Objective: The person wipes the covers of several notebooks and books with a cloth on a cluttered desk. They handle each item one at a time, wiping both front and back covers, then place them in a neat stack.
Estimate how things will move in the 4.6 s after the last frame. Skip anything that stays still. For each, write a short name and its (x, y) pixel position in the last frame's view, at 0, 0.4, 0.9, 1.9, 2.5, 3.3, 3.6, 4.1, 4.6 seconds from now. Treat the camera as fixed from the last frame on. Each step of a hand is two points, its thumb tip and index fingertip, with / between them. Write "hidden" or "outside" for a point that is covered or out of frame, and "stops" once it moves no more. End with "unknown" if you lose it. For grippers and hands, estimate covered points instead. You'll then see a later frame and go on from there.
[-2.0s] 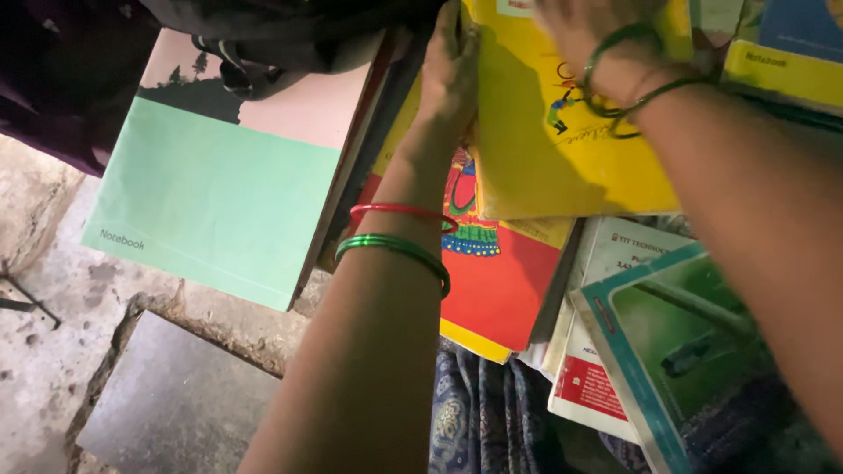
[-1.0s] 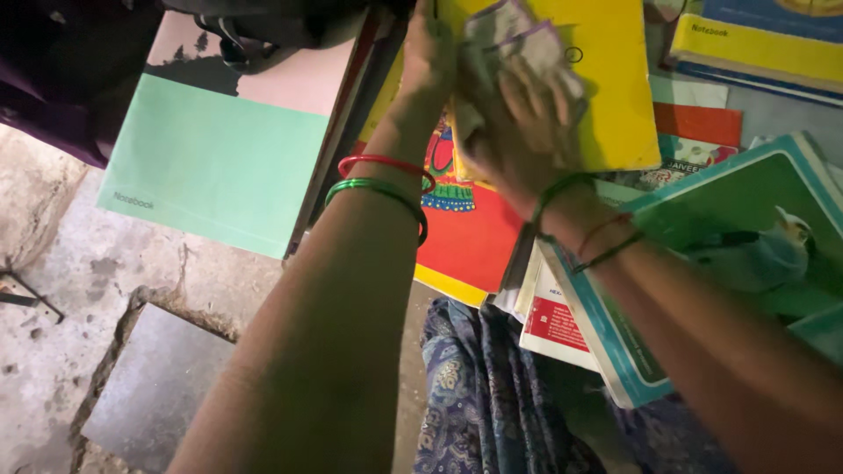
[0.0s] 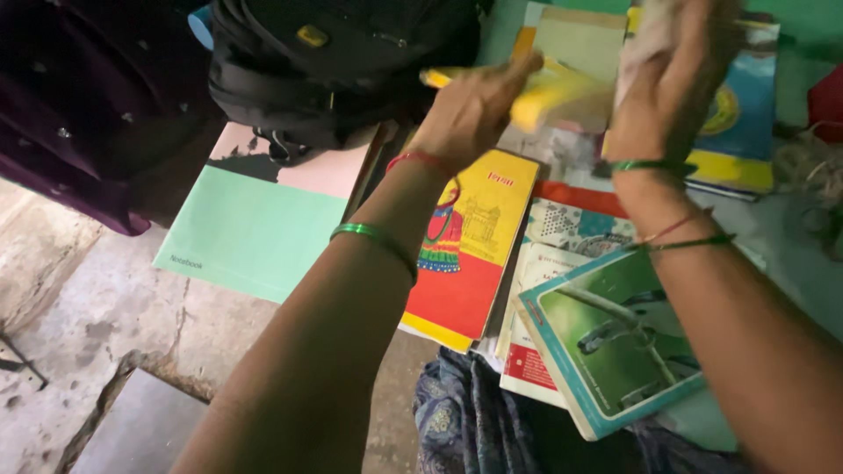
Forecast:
yellow motorbike notebook: (540, 92) (567, 89) (506, 154) (512, 158) (514, 159) (508, 148) (508, 150) (513, 142) (541, 22)
pale pink cloth: (645, 46) (563, 51) (494, 133) (457, 96) (490, 133) (526, 164) (539, 164) (562, 151) (549, 146)
left hand: (515, 96)/(530, 68) outside (434, 116)/(441, 109) (435, 113)/(433, 100) (437, 114)/(436, 108) (448, 136)/(439, 122) (448, 135)/(439, 120) (462, 124)/(448, 98) outside
right hand: (656, 60)/(662, 15) (558, 89)/(566, 24) (469, 181)/(466, 137) (448, 111)/(440, 87) (468, 184)/(464, 134) (495, 234)/(498, 178) (493, 219)/(509, 167) (521, 205)/(526, 147) (544, 128)/(550, 71)

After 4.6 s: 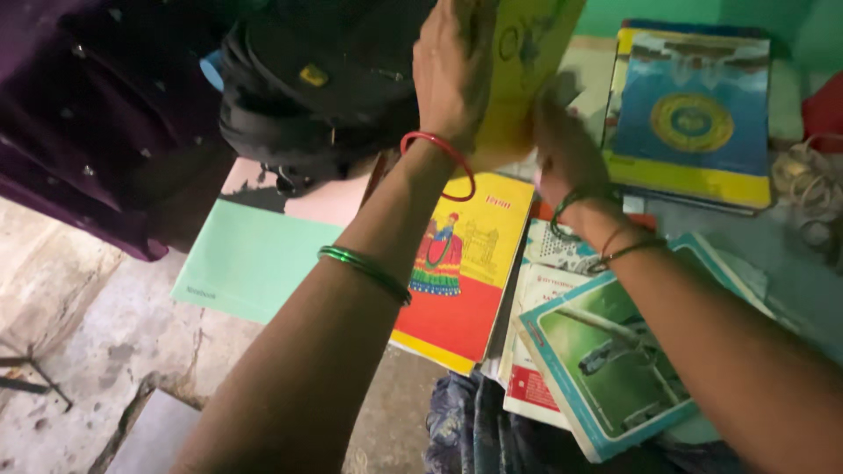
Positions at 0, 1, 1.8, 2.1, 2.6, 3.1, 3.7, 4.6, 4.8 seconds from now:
yellow motorbike notebook: (520, 59) outside (673, 80) (670, 79) (679, 64) (679, 72) (678, 83) (677, 97) (677, 100)
pale pink cloth: (539, 168) (513, 161) stops
left hand: (487, 13)/outside outside (611, 106)/(599, 59) (618, 117)/(612, 66) (675, 148)/(681, 95) (669, 129)/(662, 123) (656, 139)/(657, 128) (650, 157)/(664, 136) (638, 163)/(659, 129)
right hand: (532, 152)/(535, 97) outside (740, 100)/(743, 63) (726, 111)/(725, 69) (688, 147)/(696, 101) (700, 153)/(711, 130) (713, 138)/(702, 129) (681, 187)/(688, 143) (681, 177)/(690, 128)

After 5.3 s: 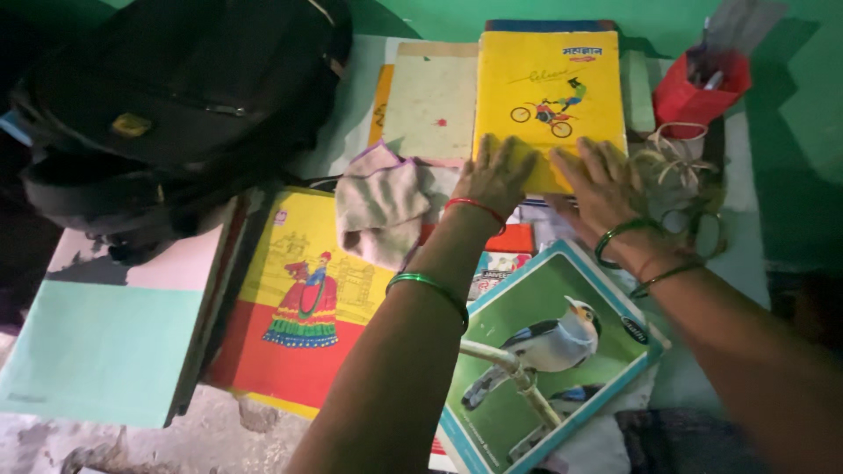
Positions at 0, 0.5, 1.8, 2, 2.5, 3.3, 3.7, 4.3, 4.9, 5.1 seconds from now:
yellow motorbike notebook: (549, 113) (532, 159) stops
pale pink cloth: (382, 204) (395, 230) (470, 255) (511, 318) (509, 336) (508, 314) (464, 269) (277, 123) (385, 14) outside
teal bird notebook: (543, 362) (543, 362) (543, 362) (543, 362) (499, 337) (511, 324) (469, 232) (366, 129) (400, 94) (408, 59)
left hand: (520, 192)/(532, 150) (390, 164)/(384, 125) (470, 268)/(451, 217) (493, 323)/(470, 264) (483, 326)/(469, 276) (475, 301)/(472, 265) (430, 218)/(431, 184) (275, 84)/(219, 14) (298, 2)/outside outside
right hand: (551, 199)/(556, 152) (393, 189)/(391, 146) (477, 272)/(474, 249) (511, 318)/(507, 289) (505, 363)/(510, 325) (520, 341)/(511, 312) (465, 280)/(473, 248) (308, 197)/(291, 128) outside outside

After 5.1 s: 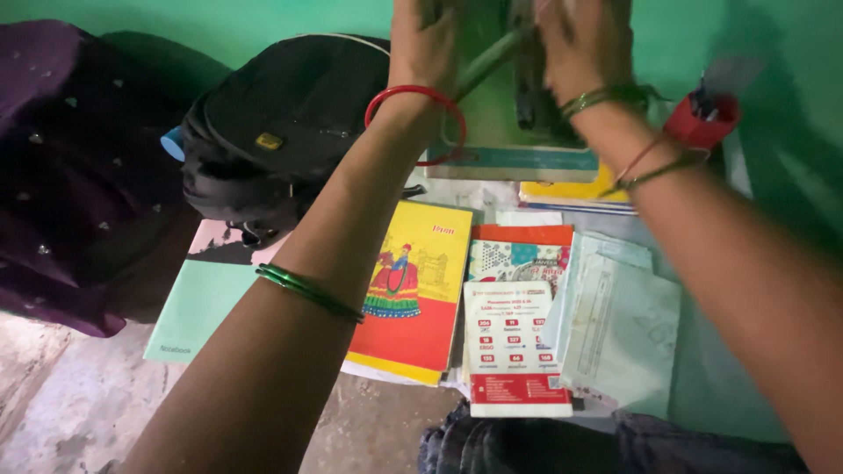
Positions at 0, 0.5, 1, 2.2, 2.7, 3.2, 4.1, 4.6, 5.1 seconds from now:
pale pink cloth: (553, 16) (578, 22) hidden (501, 11) (469, 18) (436, 25) (534, 5) (485, 10) (460, 39)
teal bird notebook: (516, 72) (588, 66) (610, 60) (440, 61) (423, 67) (420, 71) (439, 105) (441, 89) (409, 77)
left hand: (468, 13)/outside (511, 21)/outside (540, 15)/outside outside (423, 7)/outside outside (453, 55)/outside (443, 44)/outside (403, 16)/outside
right hand: outside/(551, 17) outside unknown

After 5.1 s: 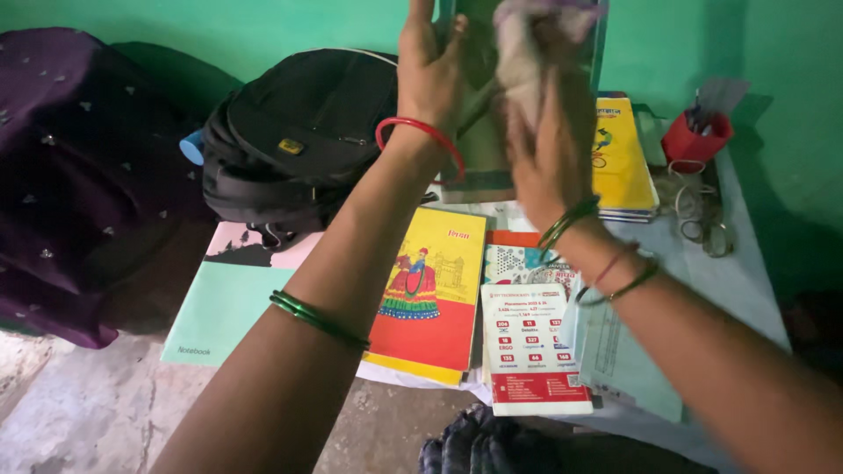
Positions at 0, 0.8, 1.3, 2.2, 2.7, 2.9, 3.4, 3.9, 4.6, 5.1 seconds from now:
pale pink cloth: (537, 46) (601, 10) (587, 40) (514, 43) (607, 28) (576, 2) (647, 1) outside hidden hidden
teal bird notebook: (516, 79) (521, 99) (501, 81) (495, 74) (532, 56) (582, 55) (624, 67) (614, 55) (661, 91) (618, 100)
left hand: (468, 24)/outside (461, 70)/outside (445, 37)/outside (441, 17)/outside outside (526, 7)/outside (573, 18)/outside outside (621, 33)/(616, 7) (564, 64)/(547, 25)
right hand: (512, 102)/(556, 45) (552, 34)/outside (540, 83)/(589, 34) (492, 101)/(537, 43) (572, 66)/(623, 21) (568, 64)/(588, 7) outside (654, 2)/outside outside (619, 27)/(635, 0)

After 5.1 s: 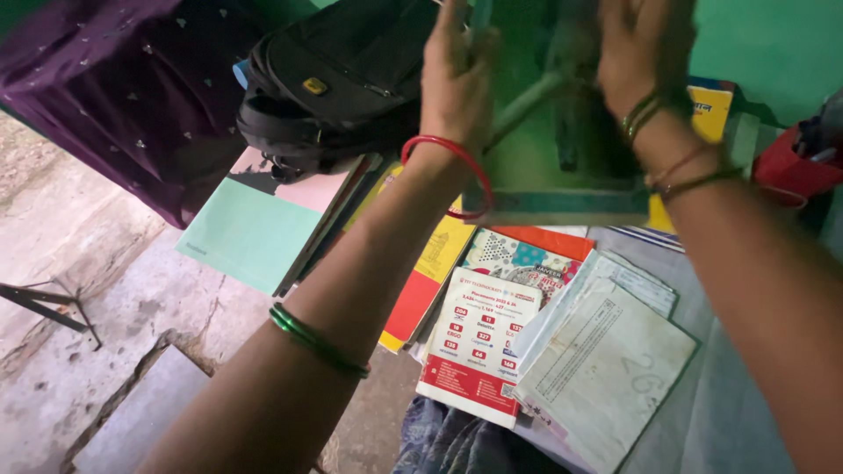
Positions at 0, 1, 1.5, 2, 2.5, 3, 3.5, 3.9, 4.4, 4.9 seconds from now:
pale pink cloth: hidden (563, 11) outside (394, 9) outside outside outside outside outside (351, 142)
teal bird notebook: (560, 92) (441, 93) (432, 34) (427, 33) (440, 22) (430, 32) (439, 44) (428, 44) (427, 24) outside
left hand: (493, 39)/outside (414, 72)/(398, 42) outside outside outside outside outside outside outside outside
right hand: outside (507, 56)/(537, 23) (366, 17)/outside (383, 42)/(409, 34) outside outside outside outside (395, 72)/(387, 12) (384, 108)/(424, 33)

